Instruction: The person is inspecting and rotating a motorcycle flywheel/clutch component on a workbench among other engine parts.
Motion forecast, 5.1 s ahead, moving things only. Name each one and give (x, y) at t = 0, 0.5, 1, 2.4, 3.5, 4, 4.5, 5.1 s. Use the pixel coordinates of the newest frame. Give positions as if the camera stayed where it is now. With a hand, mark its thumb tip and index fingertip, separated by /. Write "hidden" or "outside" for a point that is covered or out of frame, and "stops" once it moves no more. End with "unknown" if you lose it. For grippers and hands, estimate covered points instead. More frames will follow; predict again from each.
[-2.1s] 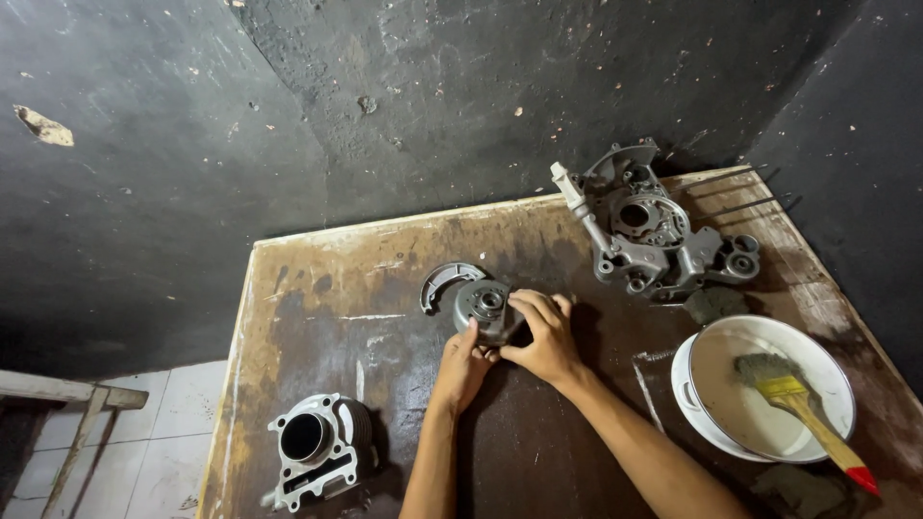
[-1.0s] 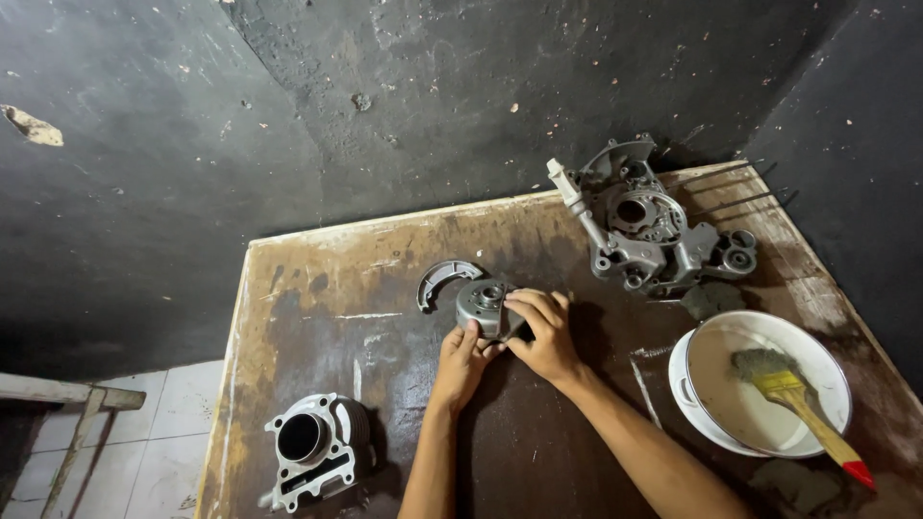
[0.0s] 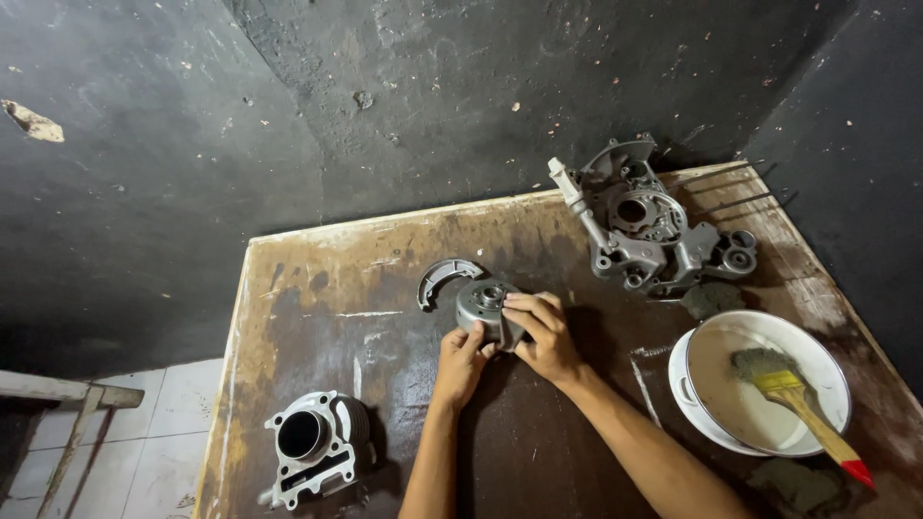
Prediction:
left hand: (476, 323)/(494, 323) (459, 315)/(490, 317) (482, 327)/(495, 331) (476, 321)/(494, 333) stops

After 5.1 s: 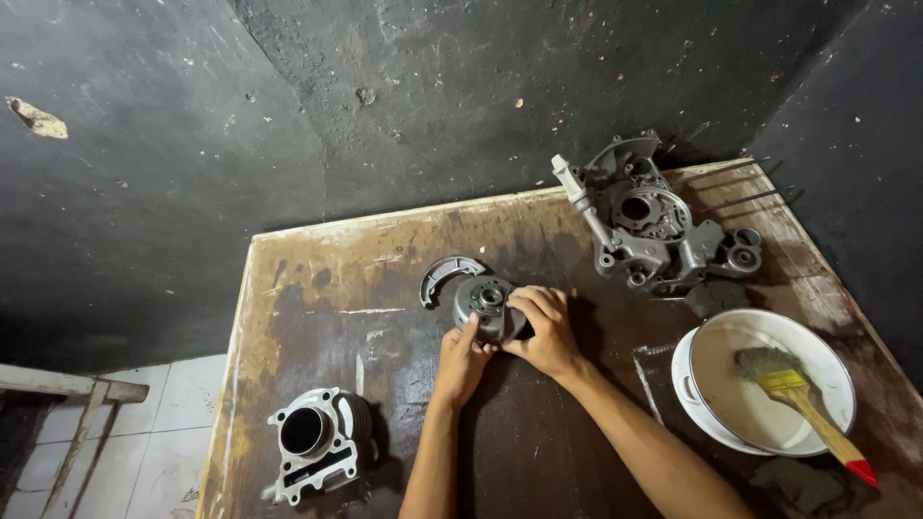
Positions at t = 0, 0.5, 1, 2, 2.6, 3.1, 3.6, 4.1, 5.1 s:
folded dark sandpaper strip: (508, 324) (504, 322) (509, 328) (507, 329) (505, 328) (504, 328) (499, 319) (496, 329) (488, 328)
left hand: (471, 315)/(488, 328) (468, 314)/(485, 330) (472, 315)/(489, 331) (467, 312)/(485, 327) (466, 315)/(486, 326) (466, 313)/(484, 330) (465, 312)/(482, 323) (462, 312)/(482, 322) (451, 312)/(486, 315)

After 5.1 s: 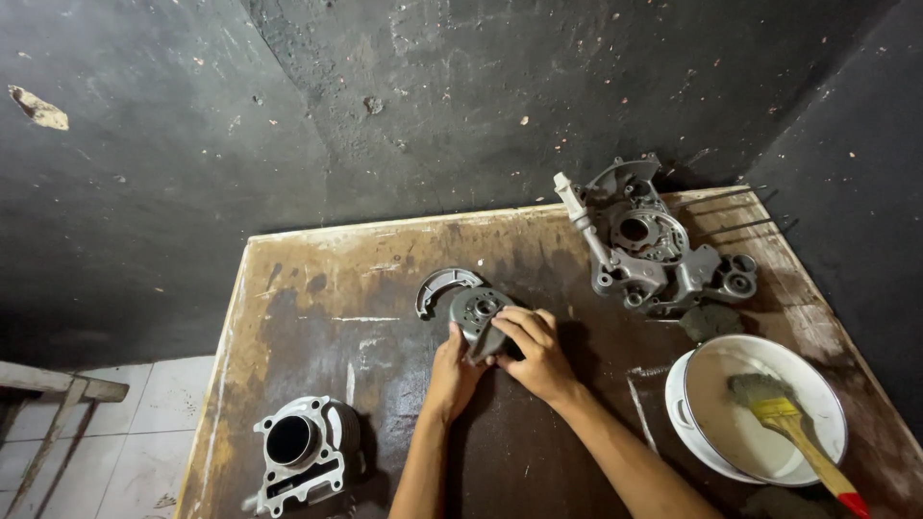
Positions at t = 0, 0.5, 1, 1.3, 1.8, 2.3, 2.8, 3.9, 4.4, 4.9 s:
right hand: (491, 357)/(495, 322) (493, 358)/(502, 314) (489, 359)/(507, 307) (492, 359)/(506, 307) (494, 354)/(500, 321) (495, 356)/(507, 316) (500, 355)/(503, 318) (495, 350)/(501, 321) (496, 351)/(509, 305) (493, 354)/(501, 322)

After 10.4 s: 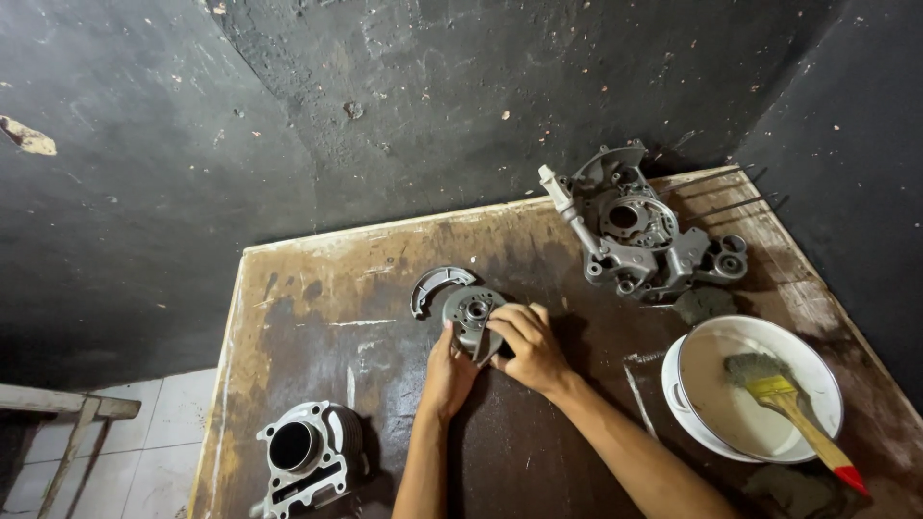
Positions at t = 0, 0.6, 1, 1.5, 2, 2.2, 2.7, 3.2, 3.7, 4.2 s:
right hand: (486, 350)/(489, 323) (488, 346)/(492, 319) (488, 352)/(491, 318) (489, 351)/(494, 311) (491, 351)/(496, 310) (493, 352)/(492, 317) (483, 350)/(495, 314) (485, 351)/(495, 305) stops

